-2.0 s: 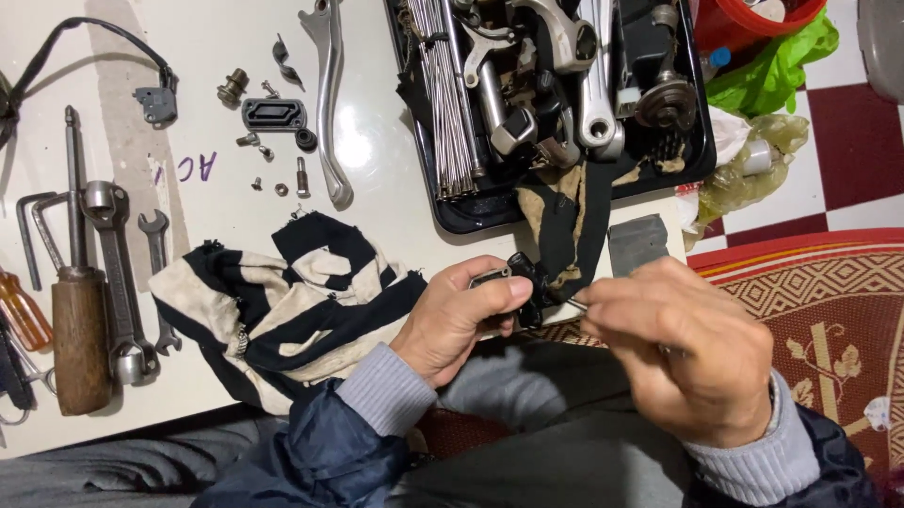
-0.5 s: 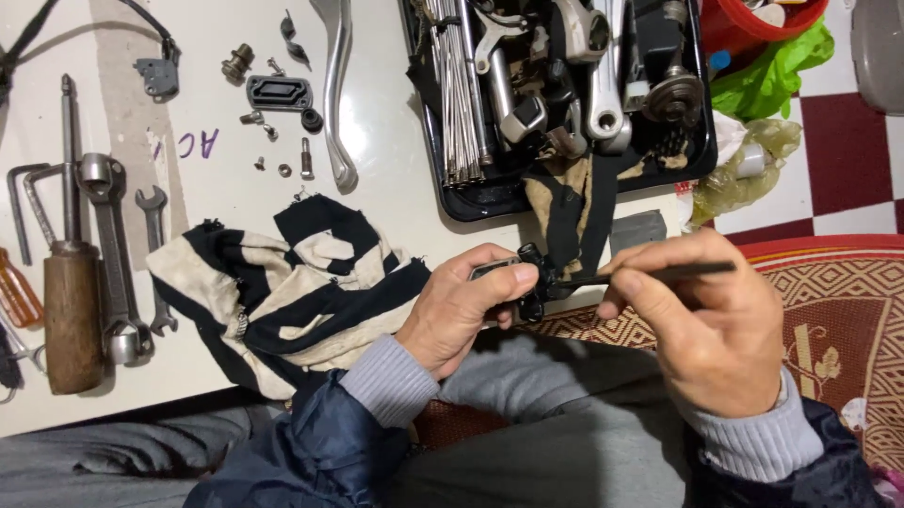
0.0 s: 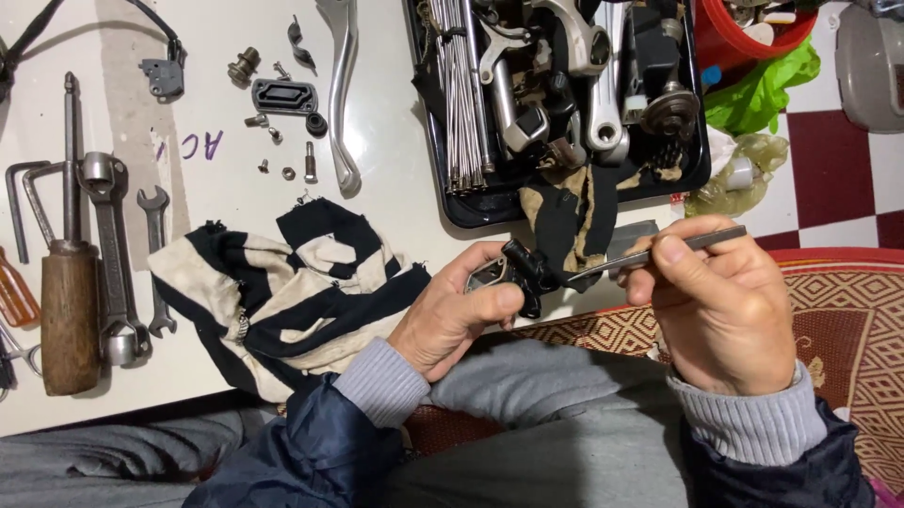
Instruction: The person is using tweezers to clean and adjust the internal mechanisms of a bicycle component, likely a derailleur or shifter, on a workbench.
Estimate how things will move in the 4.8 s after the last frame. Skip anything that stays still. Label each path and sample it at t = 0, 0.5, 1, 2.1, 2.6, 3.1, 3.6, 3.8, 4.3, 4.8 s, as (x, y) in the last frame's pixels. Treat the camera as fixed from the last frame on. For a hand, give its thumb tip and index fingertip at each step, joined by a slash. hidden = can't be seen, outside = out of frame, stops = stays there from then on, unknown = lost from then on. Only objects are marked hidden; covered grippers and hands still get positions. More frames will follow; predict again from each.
long metal tweezers: (653, 255) (675, 249) (682, 260) (639, 328) (677, 319) (690, 301) (677, 293) (666, 300) (653, 290) (606, 326)
left hand: (514, 300)/(526, 255) (511, 282)/(531, 260) (501, 319)/(526, 278) (521, 329)/(535, 275) (519, 324)/(532, 275) (522, 324)/(535, 276) (527, 321)/(537, 269) (528, 320)/(538, 269) (531, 326)/(536, 277) (525, 314)/(537, 273)
right hand: (672, 249)/(668, 241) (696, 241)/(695, 233) (701, 258)/(706, 242) (604, 340)/(625, 321) (661, 336)/(691, 307) (680, 312)/(709, 283) (665, 305)/(690, 281) (651, 315)/(670, 291) (638, 300)/(649, 283) (609, 339)/(601, 340)

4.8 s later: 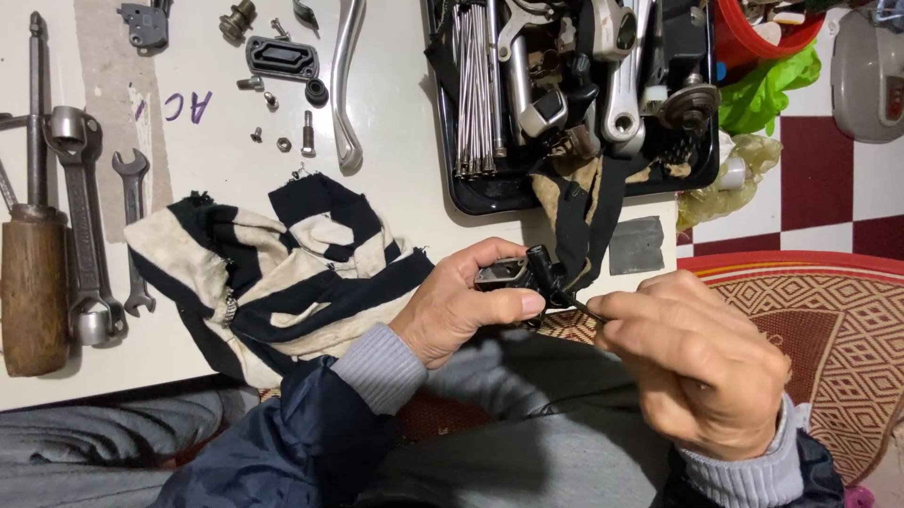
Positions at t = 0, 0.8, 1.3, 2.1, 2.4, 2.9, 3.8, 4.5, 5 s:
long metal tweezers: (614, 325) (624, 315) (673, 265) (675, 276) (669, 299) (625, 316) (696, 294) (644, 321) (687, 306)
right hand: (615, 338)/(611, 339) (628, 338)/(630, 325) (678, 260)/(682, 250) (664, 281)/(679, 260) (646, 312)/(668, 291) (639, 344)/(627, 331) (682, 306)/(713, 278) (621, 333)/(637, 322) (668, 323)/(700, 298)

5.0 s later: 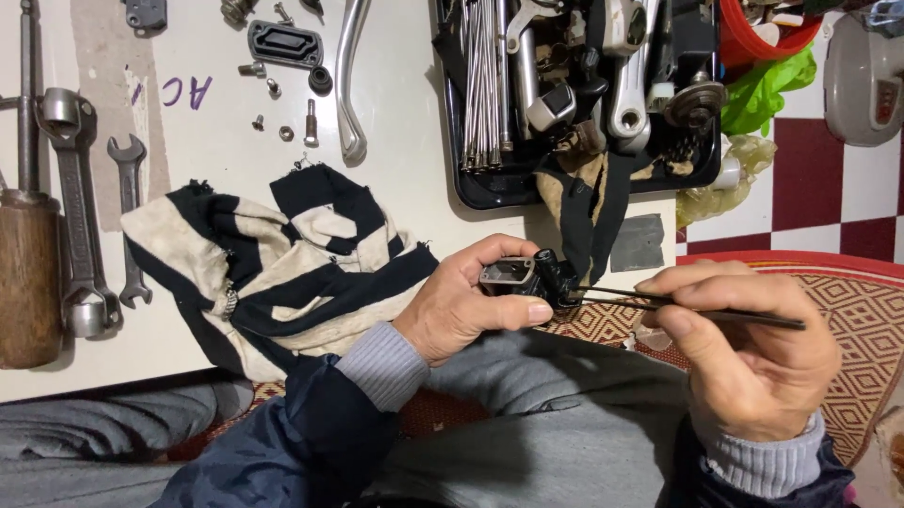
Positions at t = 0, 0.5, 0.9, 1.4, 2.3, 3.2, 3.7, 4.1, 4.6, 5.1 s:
long metal tweezers: (686, 306) (686, 321) (692, 326) (677, 317) (687, 314) (647, 312) (644, 321) (659, 315) (628, 328) (642, 330)
left hand: (534, 316)/(544, 260) (535, 318)/(544, 257) (535, 315)/(544, 258) (534, 317)/(544, 257) (536, 313)/(544, 258) (536, 311)/(543, 257) (526, 284)/(544, 265) (528, 276)/(548, 260) (520, 256)/(540, 278) (517, 260)/(540, 279)
right hand: (667, 322)/(700, 298) (659, 335)/(689, 315) (671, 340)/(697, 323) (647, 333)/(666, 314) (662, 323)/(693, 309) (632, 331)/(645, 311) (621, 335)/(647, 324) (631, 326)/(654, 308) (604, 336)/(629, 331) (601, 337)/(634, 331)

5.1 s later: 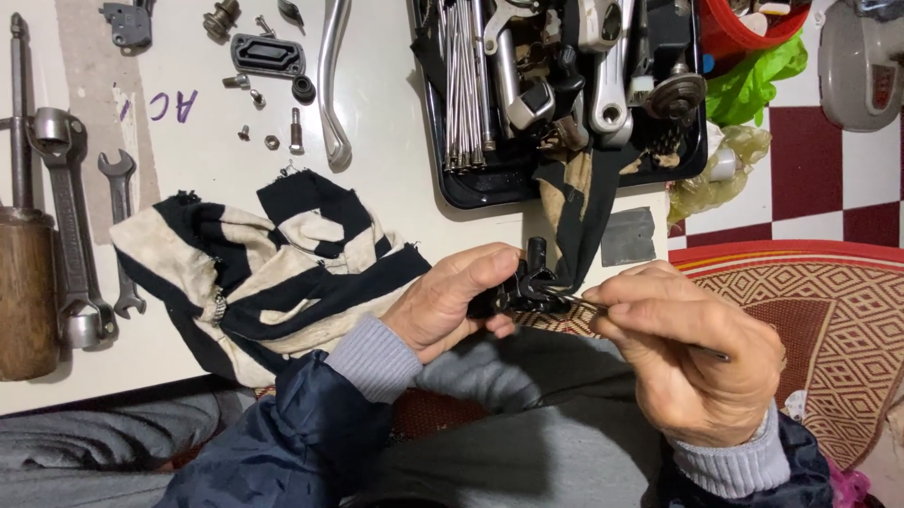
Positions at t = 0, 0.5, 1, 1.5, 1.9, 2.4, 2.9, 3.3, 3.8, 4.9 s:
long metal tweezers: (636, 322) (595, 320) (644, 311) (660, 283) (700, 264) (697, 276) (684, 278) (674, 296) (664, 306) (674, 295)
left hand: (511, 256)/(536, 275) (510, 247)/(524, 297) (519, 275)/(539, 272) (526, 310)/(542, 273) (515, 296)/(537, 255) (519, 301)/(545, 257) (522, 301)/(547, 259) (523, 301)/(546, 258) (530, 323)/(546, 270) (533, 326)/(551, 272)
right hand: (595, 330)/(627, 323) (593, 344)/(607, 337) (612, 321)/(637, 311) (644, 289)/(657, 274) (718, 256)/(728, 254) (694, 282)/(713, 258) (672, 285)/(693, 267) (652, 307)/(678, 286) (625, 309)/(648, 298) (650, 305)/(670, 286)

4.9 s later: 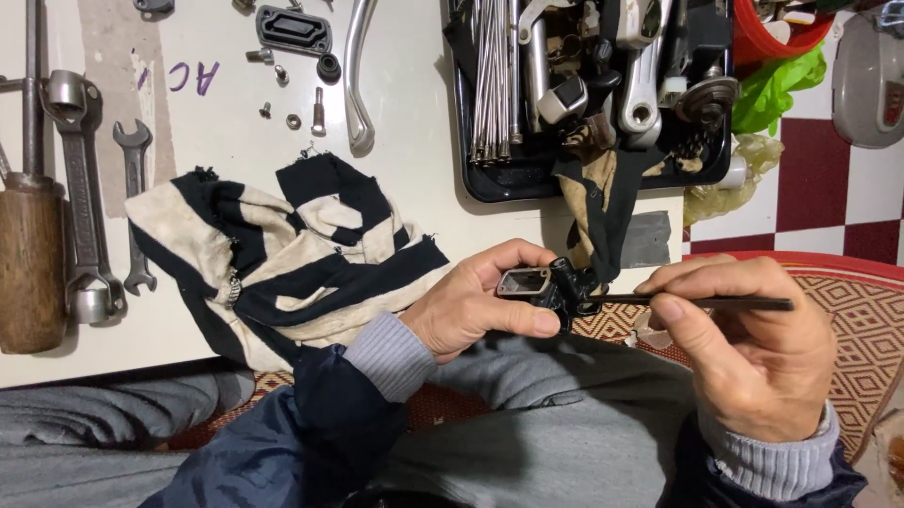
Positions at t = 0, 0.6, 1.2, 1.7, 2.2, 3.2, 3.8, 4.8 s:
black brake master cylinder: (551, 289) (552, 284) (550, 290) (536, 273) (535, 266) (546, 272) (548, 279) (550, 286)
long metal tweezers: (689, 301) (675, 317) (683, 272) (664, 289) (643, 311) (670, 280) (691, 288) (728, 301)
dirty black and tan rag: (599, 206) (596, 206) (603, 203) (589, 197) (580, 196) (594, 202) (603, 205) (605, 203)
left hand: (543, 327)/(562, 273) (539, 303)/(559, 267) (543, 336)/(558, 274) (543, 315)/(543, 257) (547, 308)/(541, 249) (540, 296)/(558, 249) (526, 276)/(556, 252) (528, 312)/(558, 263)
right hand: (664, 310)/(686, 292) (648, 332)/(666, 321) (668, 276)/(679, 265) (676, 289)/(683, 279) (617, 308)/(646, 306) (676, 283)/(688, 270) (698, 291)/(717, 278) (735, 311)/(763, 291)

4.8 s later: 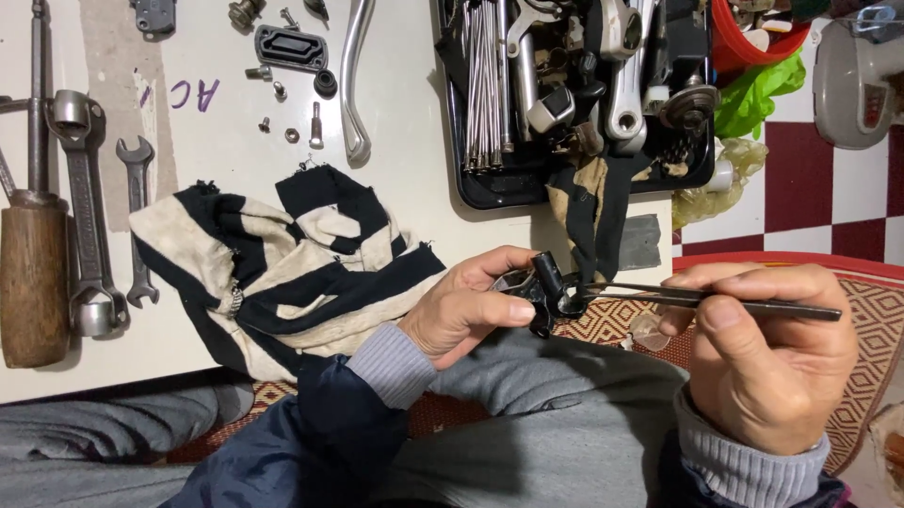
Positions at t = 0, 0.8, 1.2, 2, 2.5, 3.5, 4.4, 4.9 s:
long metal tweezers: (712, 301) (716, 303) (713, 304) (745, 298) (688, 306) (717, 301) (689, 292) (698, 297)
right hand: (718, 310)/(744, 290) (718, 315)/(748, 290) (705, 319)/(735, 293) (751, 302)/(790, 283) (668, 309)/(704, 291) (722, 304)/(753, 287) (685, 300)/(705, 276) (690, 308)/(711, 283)

